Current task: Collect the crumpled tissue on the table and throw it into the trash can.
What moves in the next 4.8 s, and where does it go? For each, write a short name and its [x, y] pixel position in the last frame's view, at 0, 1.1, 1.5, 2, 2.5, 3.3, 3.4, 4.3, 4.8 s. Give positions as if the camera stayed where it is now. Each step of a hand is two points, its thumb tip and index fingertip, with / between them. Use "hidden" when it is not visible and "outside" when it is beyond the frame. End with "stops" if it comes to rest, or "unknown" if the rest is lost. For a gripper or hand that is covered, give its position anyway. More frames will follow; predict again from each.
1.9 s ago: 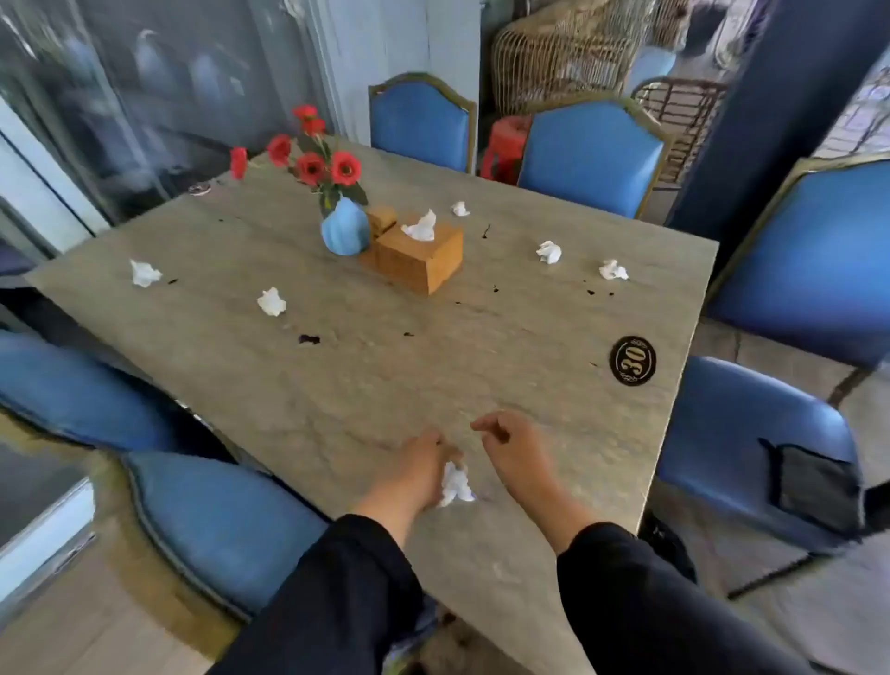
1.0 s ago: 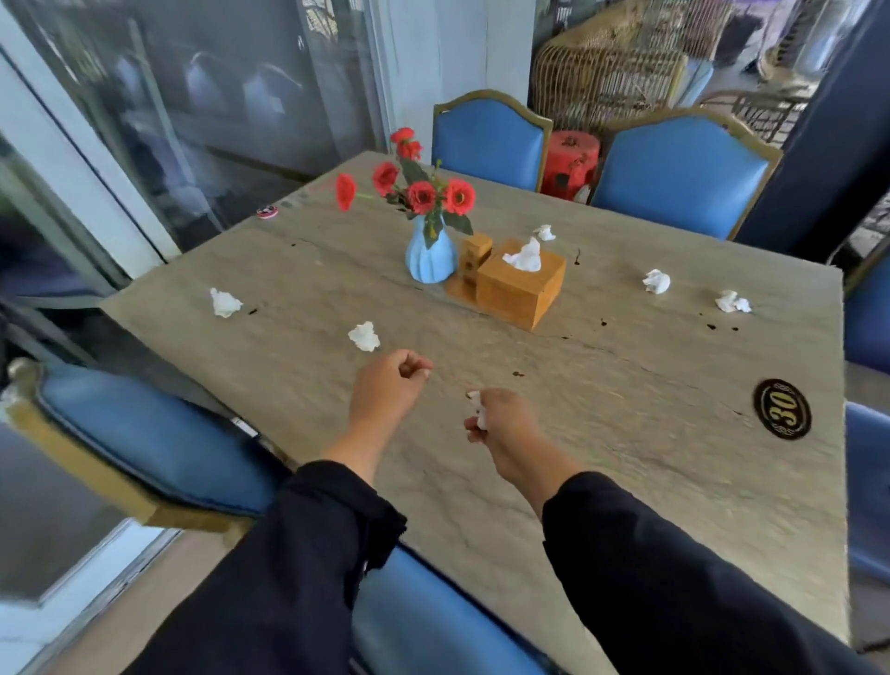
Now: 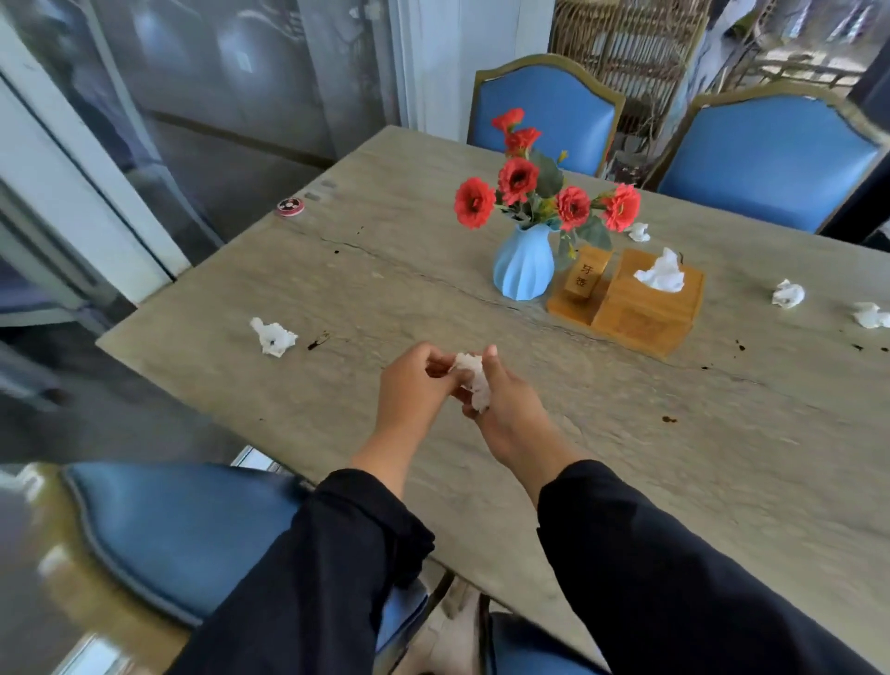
crumpled white tissue: [471, 374] [378, 357] hidden hidden hidden hidden hidden hidden hidden
crumpled white tissue: [274, 337] [350, 318] [588, 438] outside outside outside outside outside hidden
left hand: [470, 368]/[454, 363] [365, 326]/[350, 318] [563, 395]/[562, 402] outside outside outside outside outside outside
right hand: [488, 350]/[463, 360] [377, 343]/[372, 320] [595, 422]/[586, 421] outside outside outside outside outside outside

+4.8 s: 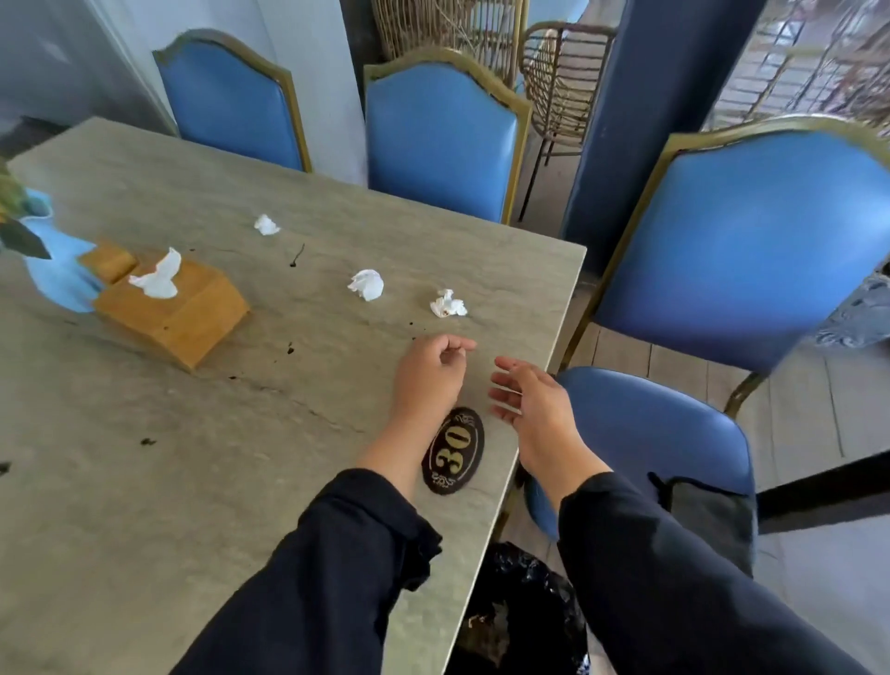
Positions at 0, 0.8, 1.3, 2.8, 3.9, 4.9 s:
crumpled white tissue: [448, 303] [444, 274] [402, 294] hidden hidden hidden
crumpled white tissue: [366, 284] [366, 284] [370, 284] [323, 252] hidden hidden
crumpled white tissue: [266, 224] [266, 224] [266, 224] [289, 216] [600, 610] outside
left hand: [459, 350]/[479, 345] [438, 270]/[433, 269] [366, 285]/[375, 270] [286, 222]/[286, 220] [565, 600]/[588, 590] [531, 585]/[550, 569]
right hand: [512, 370]/[495, 362] [457, 259]/[432, 260] [404, 277]/[391, 264] [324, 237]/[323, 211] [591, 572]/[580, 580] [555, 552]/[528, 540]

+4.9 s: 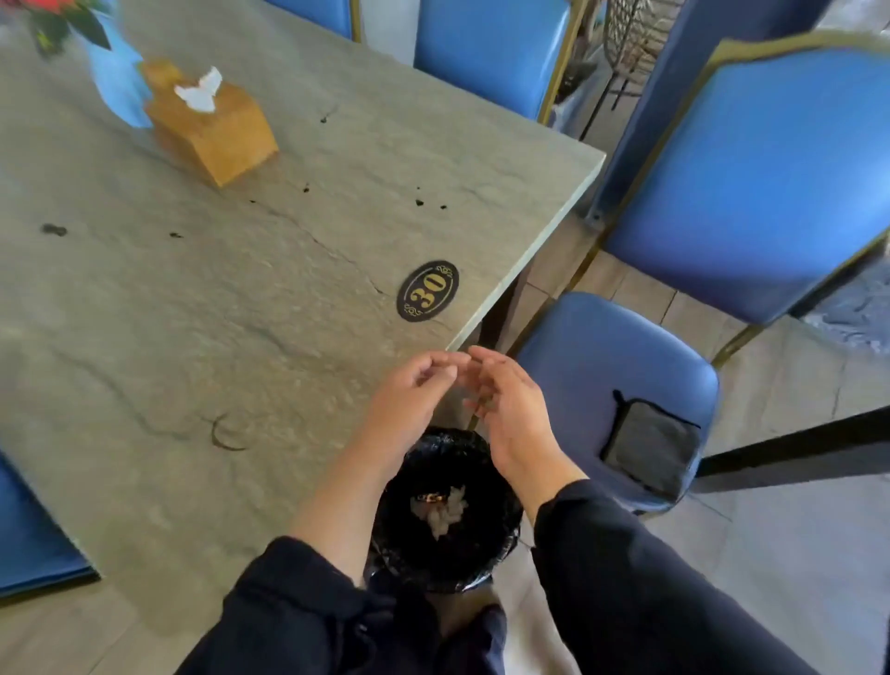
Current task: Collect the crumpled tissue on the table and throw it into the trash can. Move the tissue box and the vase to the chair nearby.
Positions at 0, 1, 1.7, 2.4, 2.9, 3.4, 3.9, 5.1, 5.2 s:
wooden tissue box: [211, 128] [204, 120] [293, 100] [673, 223] [689, 329] [684, 351] stops
left hand: [455, 371]/[474, 362] [151, 106]/[134, 101] [258, 92]/[232, 81] [662, 220]/[641, 203] [687, 335]/[671, 325] [678, 359]/[662, 346] [621, 272]/[630, 264] [114, 116]/[106, 97] [110, 110]/[100, 92]
right hand: [486, 366]/[467, 355] [174, 143]/[216, 87] [276, 138]/[318, 75] [663, 269]/[725, 215] [684, 365]/[721, 325] [681, 388]/[710, 349] [632, 308]/[647, 280] [144, 121]/[156, 91] [133, 109]/[150, 77]

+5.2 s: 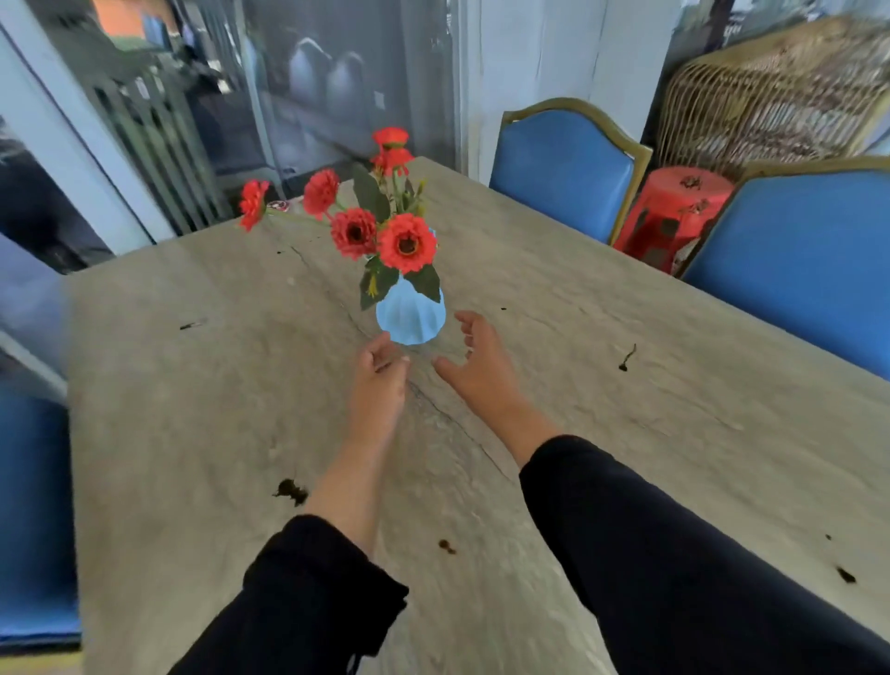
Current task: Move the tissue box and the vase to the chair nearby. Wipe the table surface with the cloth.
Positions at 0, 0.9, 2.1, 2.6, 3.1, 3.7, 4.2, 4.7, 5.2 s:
blue vase with red flowers: [410, 305] [425, 308] outside outside outside outside stops
left hand: [407, 361]/[399, 335] [403, 339]/[398, 306] outside outside outside outside outside unknown
right hand: [432, 361]/[455, 318] [412, 340]/[446, 305] outside outside outside outside outside unknown

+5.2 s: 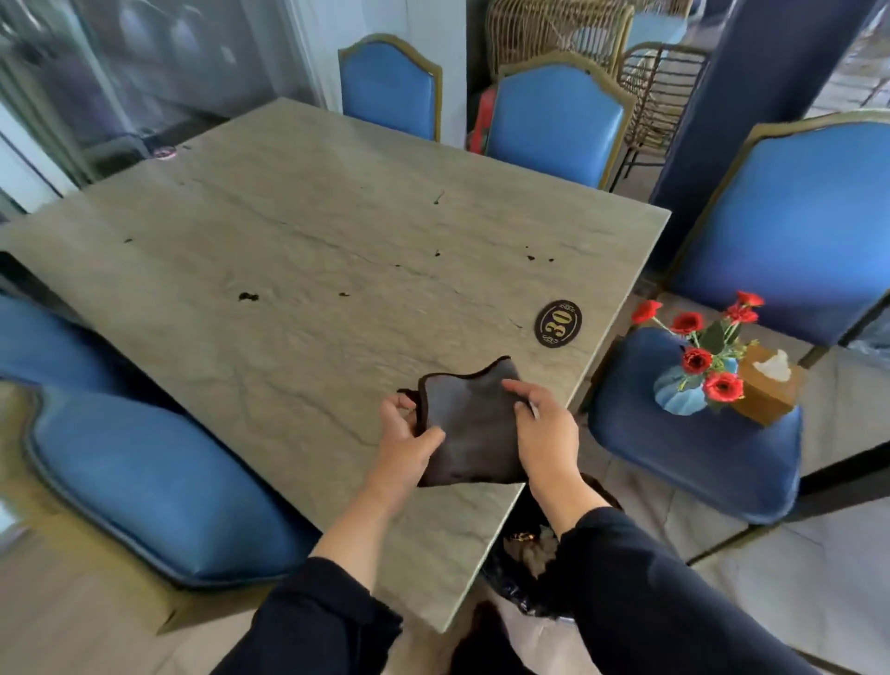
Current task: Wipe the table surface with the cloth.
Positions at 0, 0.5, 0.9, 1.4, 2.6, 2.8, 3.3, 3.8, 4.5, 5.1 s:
dark gray cloth: [470, 426] [439, 419] [444, 399] [460, 428] [501, 359] [475, 342] [528, 288] [527, 240] [569, 241] [583, 219]
left hand: [437, 434]/[418, 410] [393, 423]/[409, 378] [373, 398]/[376, 366] [371, 392]/[369, 362] [408, 363]/[410, 334] [427, 335]/[424, 317] [463, 294]/[453, 276] [477, 281]/[464, 258] [511, 247]/[502, 225] [520, 241]/[504, 219]
right hand: [522, 402]/[504, 379] [480, 419]/[487, 388] [415, 402]/[439, 369] [434, 436]/[459, 399] [470, 363]/[494, 334] [446, 359]/[457, 331] [497, 304]/[510, 281] [497, 252]/[510, 229] [538, 252]/[555, 232] [556, 229]/[570, 210]

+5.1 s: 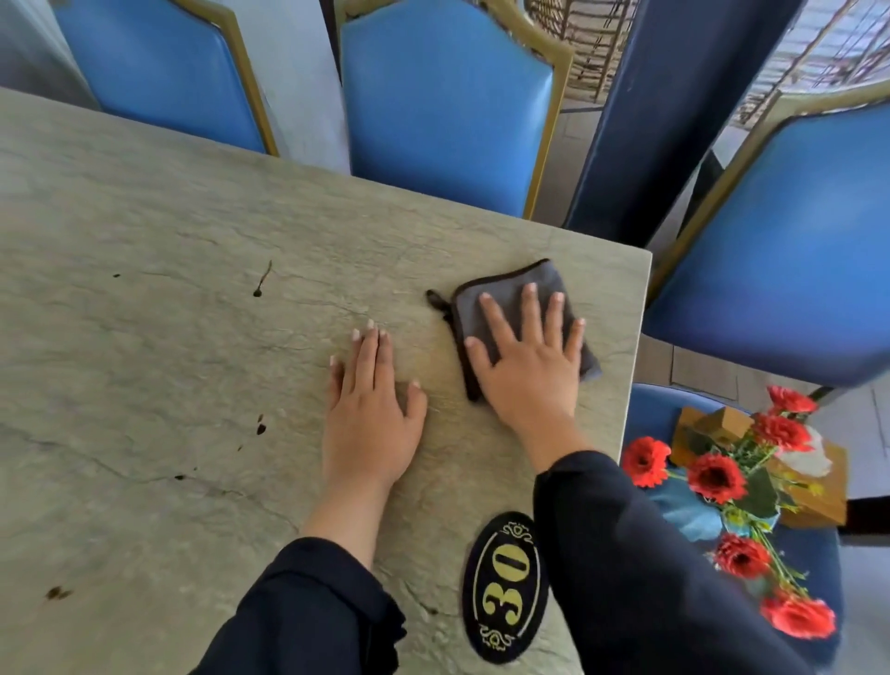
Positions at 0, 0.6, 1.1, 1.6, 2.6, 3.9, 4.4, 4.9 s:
dark gray cloth: [520, 328] [503, 378] [471, 407] [381, 421] [255, 461] outside outside outside
left hand: [412, 382]/[378, 330] [393, 379]/[378, 333] [535, 429]/[541, 377] [434, 443]/[427, 378] [314, 470]/[310, 409] outside outside outside
right hand: [474, 337]/[493, 291] [451, 384]/[472, 333] [554, 424]/[568, 379] [511, 411]/[530, 358] [403, 535]/[419, 470] outside outside outside

